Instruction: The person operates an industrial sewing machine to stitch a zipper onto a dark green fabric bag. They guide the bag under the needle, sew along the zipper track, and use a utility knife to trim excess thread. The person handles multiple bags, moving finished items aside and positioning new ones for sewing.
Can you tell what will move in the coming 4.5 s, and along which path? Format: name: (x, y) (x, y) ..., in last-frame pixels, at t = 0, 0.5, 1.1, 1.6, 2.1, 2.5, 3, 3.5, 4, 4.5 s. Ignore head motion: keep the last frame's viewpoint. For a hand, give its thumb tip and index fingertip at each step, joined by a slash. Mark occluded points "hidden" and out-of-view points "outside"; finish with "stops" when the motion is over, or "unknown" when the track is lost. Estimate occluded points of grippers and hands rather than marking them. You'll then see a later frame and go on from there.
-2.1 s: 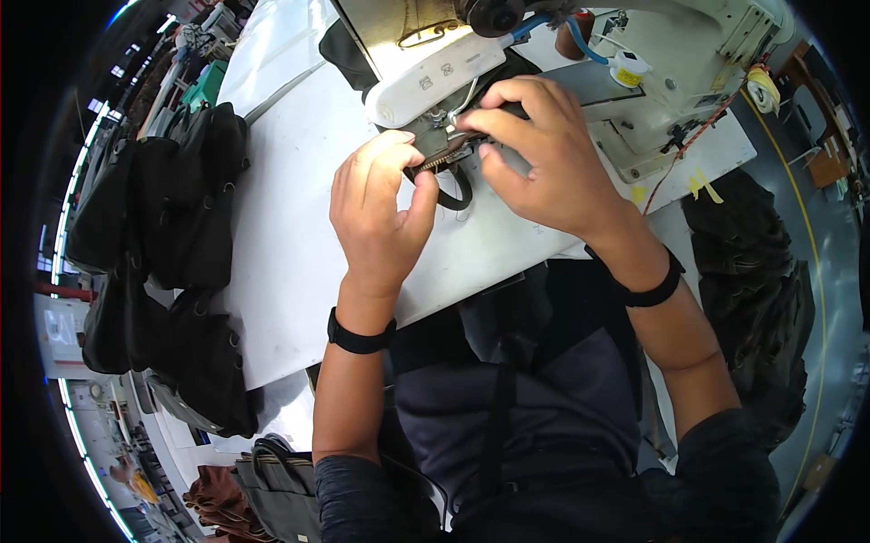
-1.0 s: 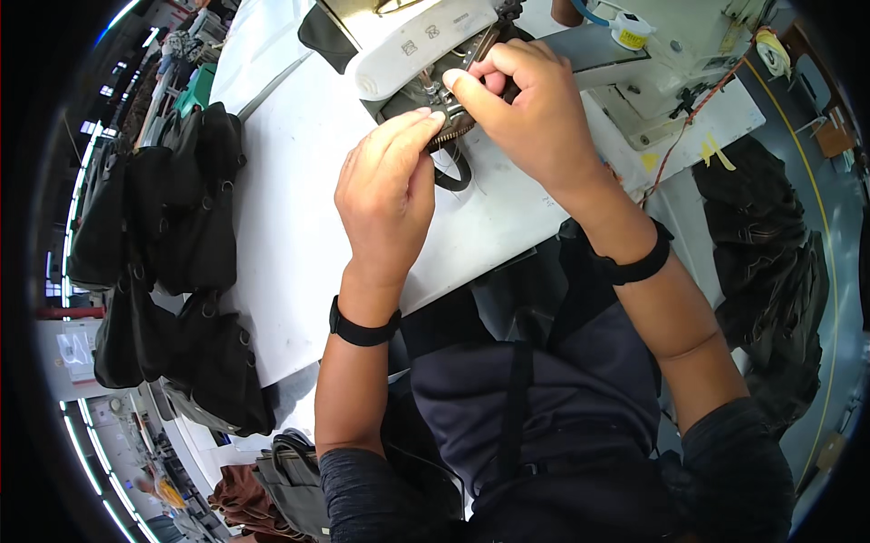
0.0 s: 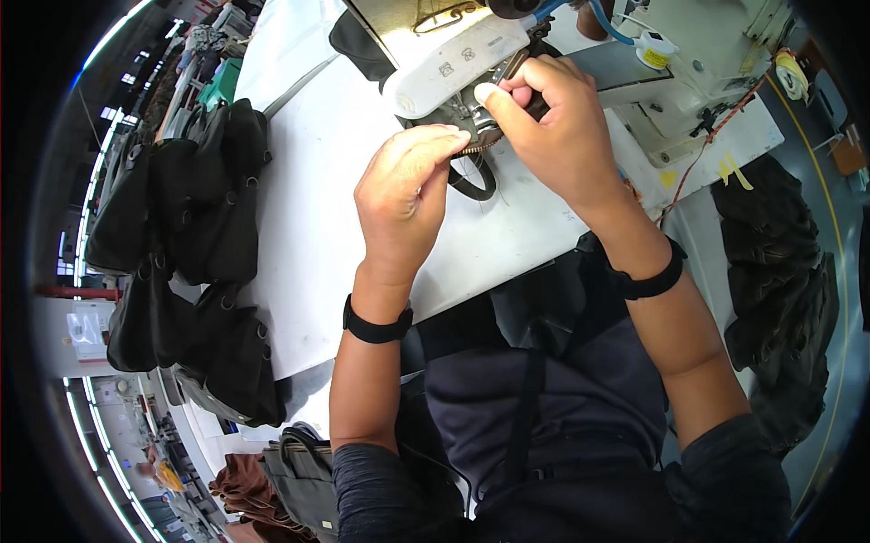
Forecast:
dark green zippered bag: (415, 92) (413, 90) (464, 137) (472, 122) (415, 57) (407, 64) (402, 65) (339, 85) (313, 161) (340, 182)
blue thread snips: hidden (608, 163) (608, 163) (608, 163) (608, 163) (608, 163) (608, 163) (608, 163) (608, 163) (587, 146)
left hand: (444, 152)/(460, 136) (450, 150)/(465, 135) (446, 151)/(459, 137) (451, 149)/(459, 130) (470, 170)/(461, 83) (432, 124)/(457, 99) (427, 121)/(450, 97) (359, 125)/(370, 80) (353, 207)/(370, 157) (400, 239)/(422, 198)

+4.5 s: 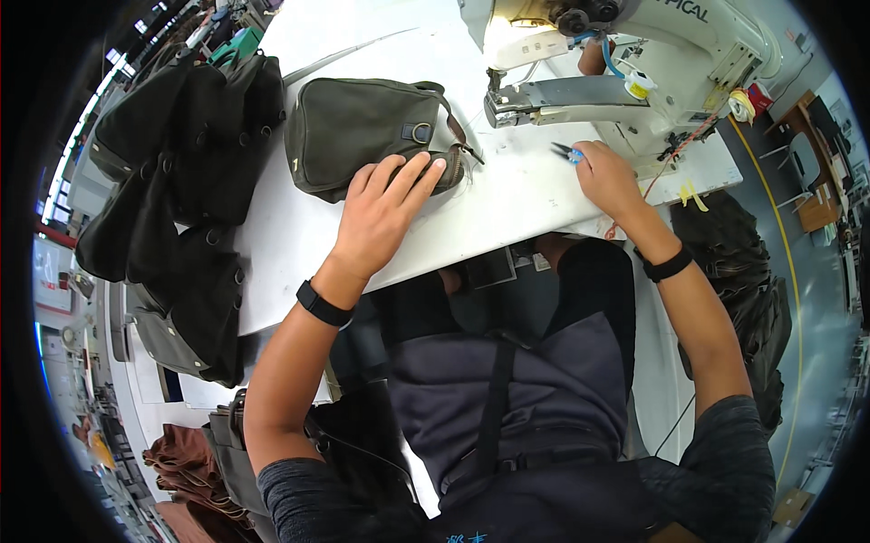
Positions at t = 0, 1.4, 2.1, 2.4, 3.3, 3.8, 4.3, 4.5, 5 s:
dark green zippered bag: (372, 133) (382, 136) (289, 167) (282, 203) (293, 146) (298, 139) (334, 26) (326, 2) outside
blue thread snips: (572, 155) (557, 148) (532, 130) (563, 168) (570, 174) (579, 182) (596, 195) (591, 192) (578, 187)
left hand: (409, 196)/(440, 161) (381, 158)/(403, 121) (238, 183)/(204, 155) (240, 261)/(216, 255) (278, 249)/(250, 193) (271, 180)/(260, 204) (313, 0)/(302, 21) outside (297, 15)/(284, 4)
right hand: (578, 159)/(578, 146) (532, 153)/(538, 150) (528, 143)/(526, 138) (554, 171)/(548, 172) (561, 177)/(558, 175) (566, 185)/(565, 183) (573, 196)/(571, 191) (582, 213)/(581, 198) (566, 186)/(568, 184)

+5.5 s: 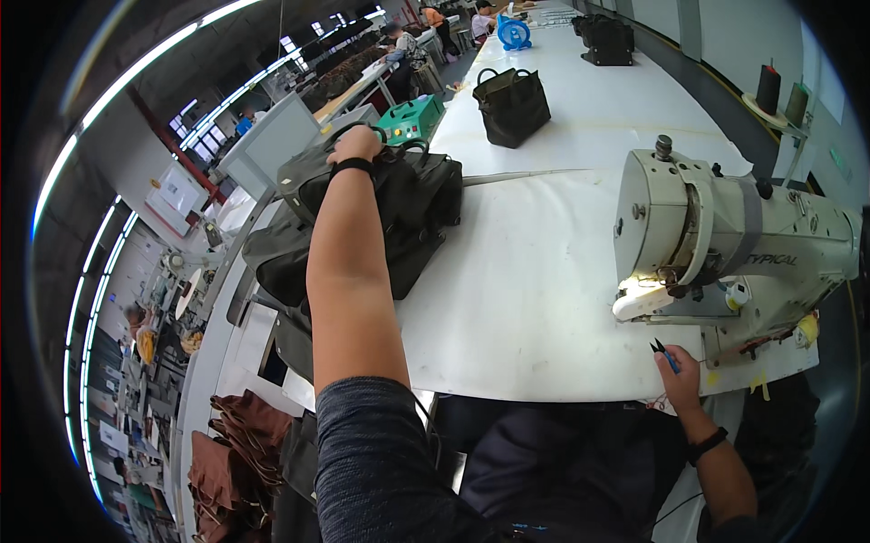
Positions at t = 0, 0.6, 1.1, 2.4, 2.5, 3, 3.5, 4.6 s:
dark green zippered bag: (321, 179) (433, 181) (454, 282) (513, 335) (524, 324) (549, 326) (551, 323) (579, 302)
blue thread snips: (667, 357) (654, 345) (644, 324) (647, 323) (652, 332) stops
left hand: (357, 142)/(350, 137) (350, 128)/(342, 132) (377, 252)/(388, 259) (479, 334)/(516, 336) (507, 320)/(542, 324) (525, 325)/(556, 321) (527, 318)/(553, 310) (561, 224)/(569, 210)
right hand: (652, 357)/(655, 353) (646, 346)/(651, 342) (645, 332)/(649, 319) (648, 340)/(654, 325) (624, 368)/(625, 354) (574, 371)/(573, 373) (579, 377)/(576, 371) (651, 286)/(650, 276)

